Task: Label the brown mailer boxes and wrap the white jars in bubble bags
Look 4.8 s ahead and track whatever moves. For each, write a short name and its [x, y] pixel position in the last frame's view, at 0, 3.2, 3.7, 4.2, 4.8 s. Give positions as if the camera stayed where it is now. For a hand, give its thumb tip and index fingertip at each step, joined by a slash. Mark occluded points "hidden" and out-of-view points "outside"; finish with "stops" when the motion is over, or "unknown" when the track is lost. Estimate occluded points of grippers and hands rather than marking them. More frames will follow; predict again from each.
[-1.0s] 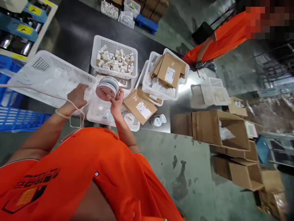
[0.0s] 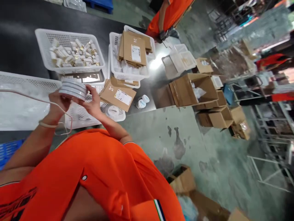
stack of round white jars: [73, 90] hidden [92, 104] [96, 106] [100, 107]

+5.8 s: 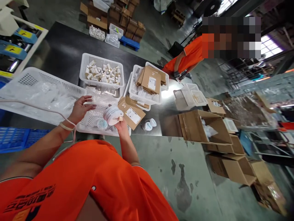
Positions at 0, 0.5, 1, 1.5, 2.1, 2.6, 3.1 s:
stack of round white jars: [113, 115] [113, 128] [117, 125] [115, 124] [106, 120] [105, 120] [103, 105]
clear bubble bag: [101, 102] [95, 128] [96, 117] [96, 118] [95, 119] [97, 114] [98, 119]
left hand: [95, 107]/[91, 97] [97, 104]/[94, 107] [92, 108]/[90, 101] unknown
right hand: [114, 114]/[114, 112] [116, 126]/[112, 120] [118, 125]/[116, 118] [116, 125]/[114, 117] [109, 118]/[108, 113] [107, 116]/[108, 113] [100, 111]/[107, 102]

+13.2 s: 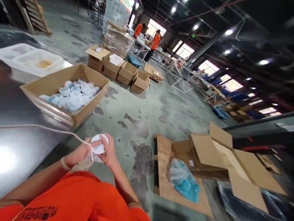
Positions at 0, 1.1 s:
stack of round white jars: [99, 144] [136, 70]
clear bubble bag: [90, 161] [136, 75]
left hand: [103, 142]/[100, 142] [138, 68]/[136, 70]
right hand: [92, 153]/[99, 135] [139, 73]/[138, 74]

